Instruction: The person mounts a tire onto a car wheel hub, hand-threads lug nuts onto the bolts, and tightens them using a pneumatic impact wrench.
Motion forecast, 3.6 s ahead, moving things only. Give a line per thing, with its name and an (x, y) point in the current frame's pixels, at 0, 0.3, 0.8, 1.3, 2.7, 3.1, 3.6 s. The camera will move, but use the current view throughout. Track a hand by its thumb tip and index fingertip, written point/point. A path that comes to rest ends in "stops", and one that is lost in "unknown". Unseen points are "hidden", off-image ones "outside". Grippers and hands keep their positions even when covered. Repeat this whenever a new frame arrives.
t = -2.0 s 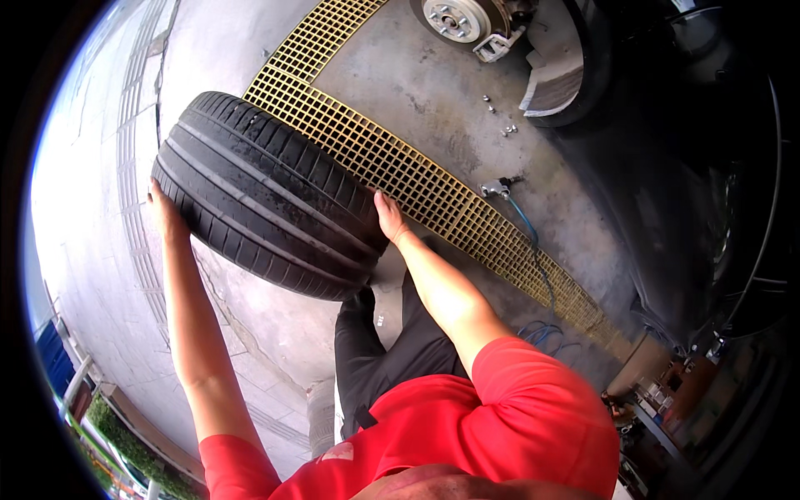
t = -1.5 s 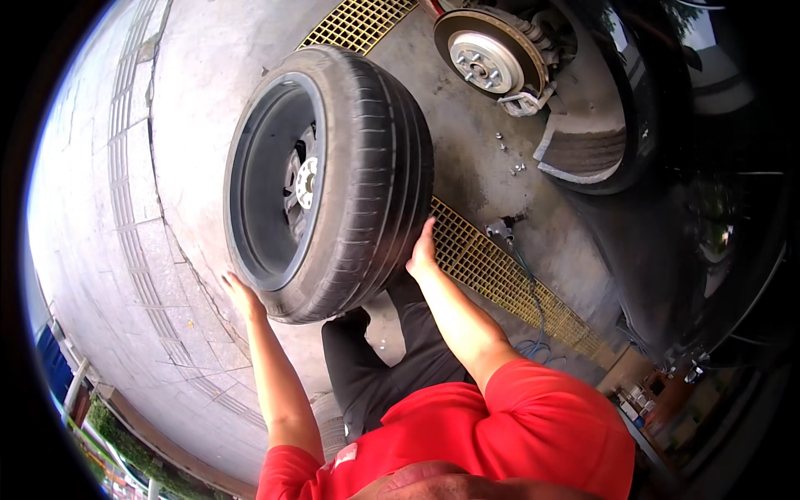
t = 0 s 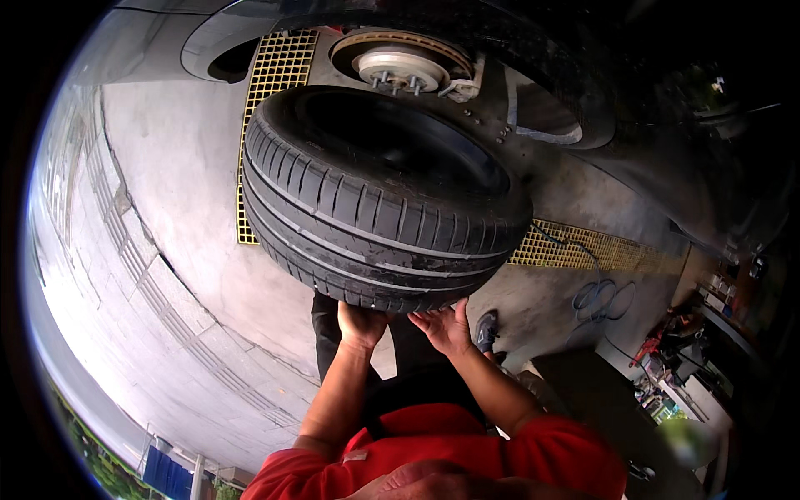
car wheel with black tire and dark alloy rim: (385, 197) (363, 179) (360, 115) (374, 134) (375, 140) (350, 159) (356, 134)
left hand: (347, 283)/(371, 267) (316, 321)/(310, 321) (280, 456)/(272, 452) (380, 449)/(377, 447) (263, 163)/(280, 145) (277, 157)/(292, 145) (284, 164)/(298, 152)
right hand: (468, 298)/(430, 288) (469, 273)/(426, 263) (509, 168)/(457, 186) (526, 125)/(487, 144) (436, 121)/(447, 110) (437, 124)/(454, 108) unknown

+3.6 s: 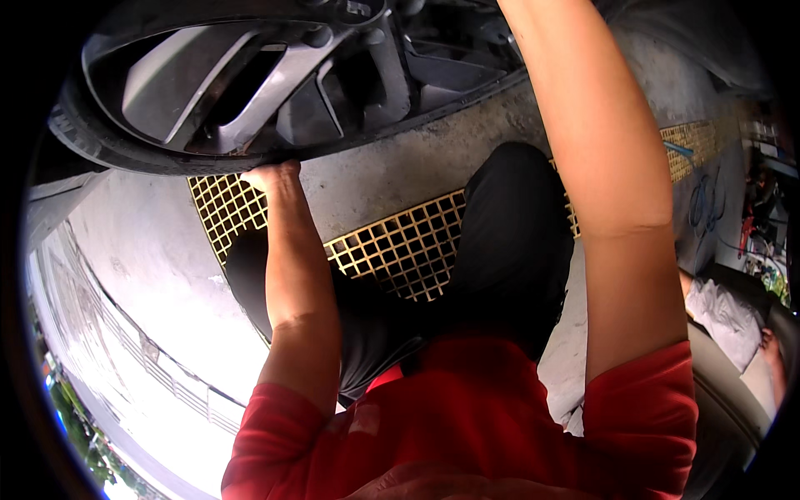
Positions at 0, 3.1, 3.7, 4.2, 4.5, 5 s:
car wheel with black tire and dark alloy rim: (319, 52) (369, 38) outside (311, 10) (322, 15) (236, 52)
left hand: (239, 151)/(252, 125) (275, 151)/(280, 127) (268, 139)/(274, 121) (283, 130)/(311, 111) (277, 134)/(304, 111) (265, 136)/(281, 119)

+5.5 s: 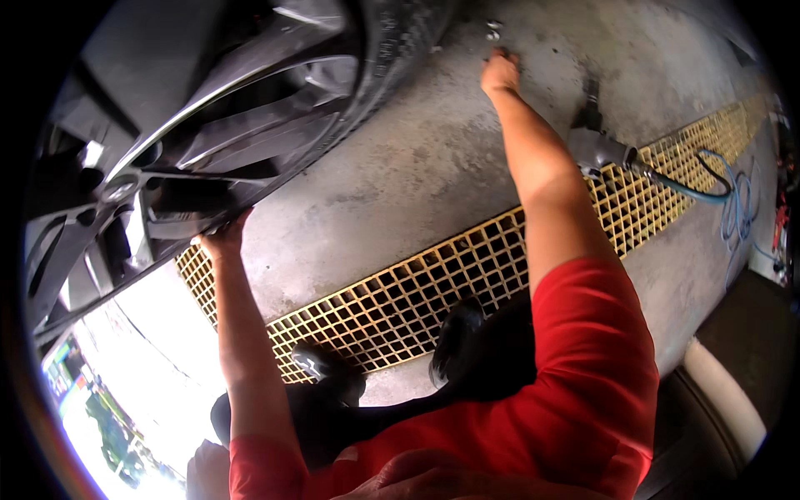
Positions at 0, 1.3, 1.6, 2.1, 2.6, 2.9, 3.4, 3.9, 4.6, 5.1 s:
car wheel with black tire and dark alloy rim: (156, 156) (233, 127) (229, 113) (223, 90) (223, 89) (215, 99) (188, 109) stops
chrome lug nut: (499, 51) hidden hidden (183, 97) (176, 110) (178, 112) (168, 121) (168, 123) (171, 117) (171, 126)
right hand: (482, 62)/(492, 56) (158, 138)/(165, 115) (151, 142)/(161, 121) (163, 121)/(178, 108) (163, 130)/(171, 119) (166, 137)/(173, 123) (161, 139)/(169, 129) (162, 143)/(174, 129) (166, 133)/(182, 121) (163, 141)/(181, 132)

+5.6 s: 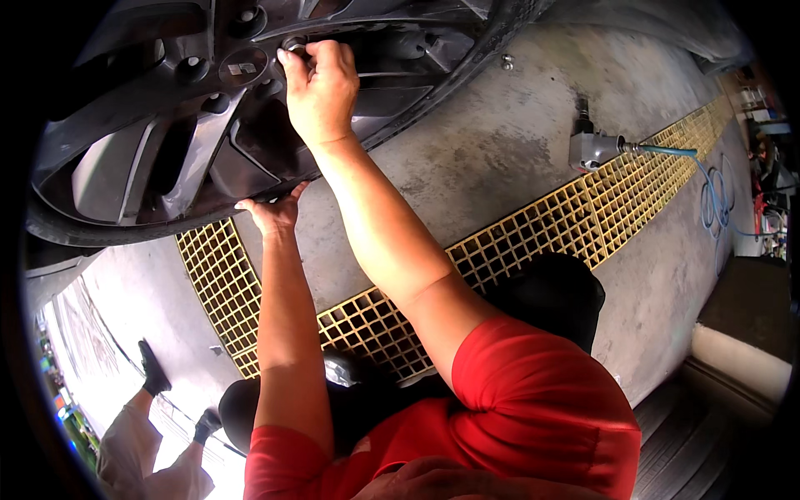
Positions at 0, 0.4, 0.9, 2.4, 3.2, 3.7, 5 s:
car wheel with black tire and dark alloy rim: (248, 81) (245, 81) hidden (246, 90) (245, 85) (294, 98) (258, 77)
chrome lug nut: hidden hidden hidden hidden hidden (455, 73) (291, 217)
right hand: (289, 56)/(308, 47) (285, 54)/(309, 47) (280, 54)/(306, 51) (290, 56)/(304, 47) (397, 41)/(408, 41) (460, 74)/(458, 73) (295, 225)/(290, 209)

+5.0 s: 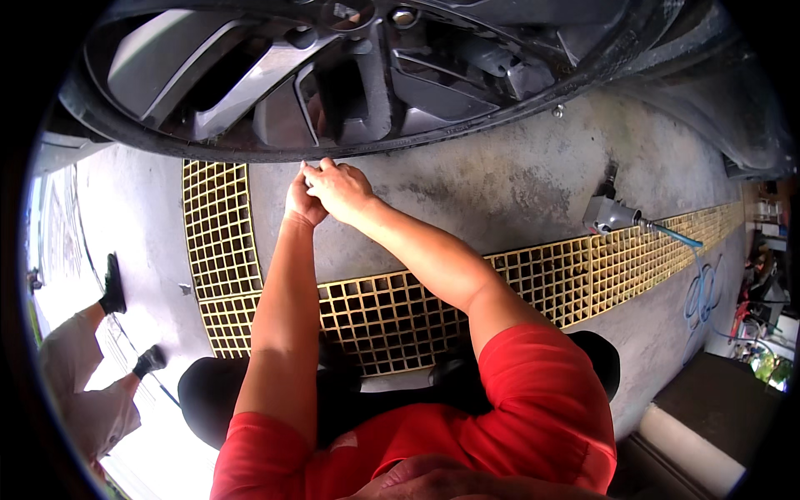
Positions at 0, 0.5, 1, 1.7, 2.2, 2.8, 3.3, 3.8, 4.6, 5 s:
chrome lug nut: (309, 181) (380, 67) (369, 45) (361, 48) (353, 55) (352, 52) (349, 51) (351, 52) stops
left hand: (306, 164)/(331, 162) (324, 124)/(344, 143) (326, 119)/(343, 139) (314, 124)/(342, 132) stops
right hand: (312, 190)/(312, 173) (376, 74)/(387, 63) (361, 53)/(377, 50) (381, 44)/(349, 63) (367, 56)/(334, 66) (362, 50)/(341, 63) (355, 49)/(337, 60) (363, 51)/(335, 65) (371, 55)/(346, 63) (369, 51)/(348, 63)

